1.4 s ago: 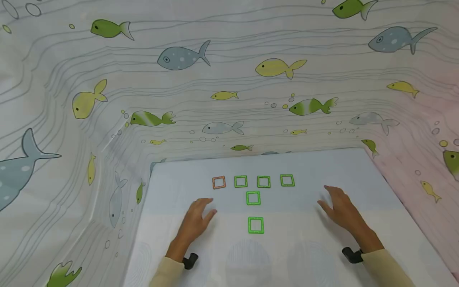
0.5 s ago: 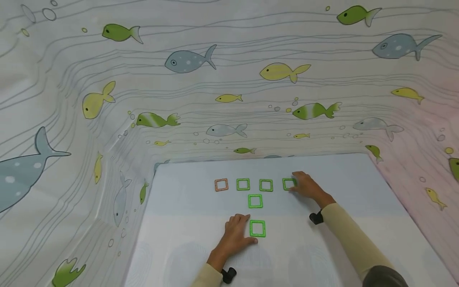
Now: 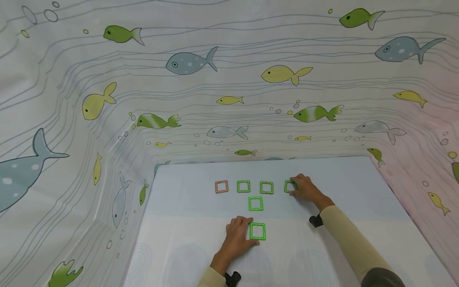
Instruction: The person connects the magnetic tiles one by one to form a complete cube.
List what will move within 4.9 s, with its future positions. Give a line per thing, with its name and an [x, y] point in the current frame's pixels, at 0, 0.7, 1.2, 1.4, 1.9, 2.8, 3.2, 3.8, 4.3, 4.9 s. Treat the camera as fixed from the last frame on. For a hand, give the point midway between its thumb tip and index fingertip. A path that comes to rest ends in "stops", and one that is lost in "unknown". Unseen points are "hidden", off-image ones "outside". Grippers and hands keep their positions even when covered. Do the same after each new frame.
dark green square magnetic tile: [291, 187] [291, 188] [287, 192] [282, 197] [272, 206] [260, 218] stops
right hand: [286, 187] [290, 193] [284, 198] [280, 204] [271, 215] [260, 222] [257, 223] stops

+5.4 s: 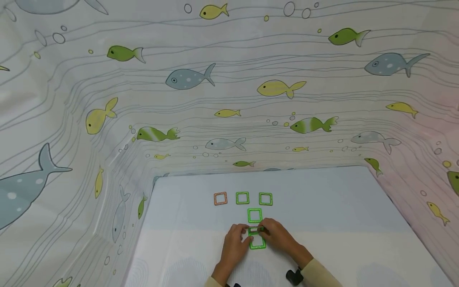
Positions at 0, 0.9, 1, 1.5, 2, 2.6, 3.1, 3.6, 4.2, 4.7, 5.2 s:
dark green square magnetic tile: [265, 199] [265, 199] [265, 199] [265, 199] [265, 199] [265, 199] [265, 198] [266, 198] [267, 198] [273, 198] [277, 210]
right hand: [255, 234] [254, 234] [254, 233] [257, 230] [266, 209] [270, 195] [264, 197] [264, 200] [265, 200] [273, 201] [278, 216]

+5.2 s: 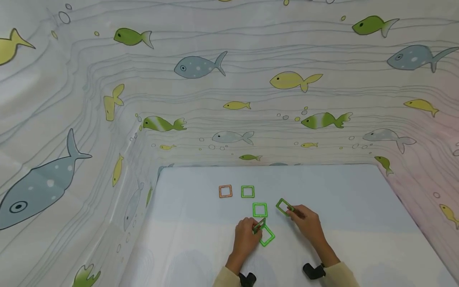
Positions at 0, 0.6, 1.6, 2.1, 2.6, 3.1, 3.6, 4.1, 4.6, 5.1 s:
dark green square magnetic tile: [285, 207] [282, 219] [275, 225] stops
right hand: [285, 212] [280, 226] [273, 233] [271, 233] [269, 233] stops

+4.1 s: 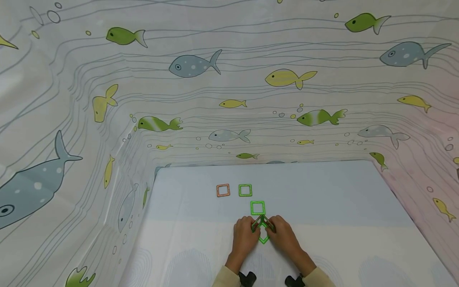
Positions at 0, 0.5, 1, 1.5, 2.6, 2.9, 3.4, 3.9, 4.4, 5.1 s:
dark green square magnetic tile: [257, 224] [257, 224] [257, 224] [257, 224] [257, 232] [257, 234] [257, 234] [258, 235] [259, 235] [255, 239]
dark green square magnetic tile: [270, 224] [270, 224] [269, 224] [270, 224] [267, 226] [267, 226] [267, 227] [267, 227] [267, 227] [259, 228]

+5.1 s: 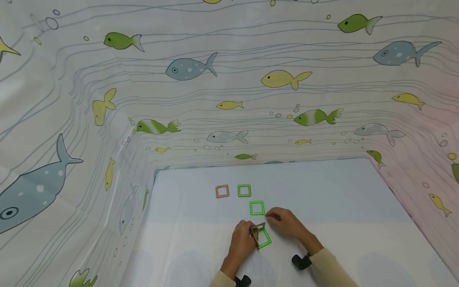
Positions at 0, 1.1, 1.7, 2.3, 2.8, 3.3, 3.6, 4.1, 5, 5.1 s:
dark green square magnetic tile: [245, 191] [244, 191] [245, 190] [243, 191] [255, 184] [279, 200] [281, 216] [276, 225] [273, 228] [272, 228]
right hand: [263, 220] [241, 188] [240, 192] [239, 190] [254, 186] [279, 204] [280, 222] [275, 232] [271, 235] [270, 235]

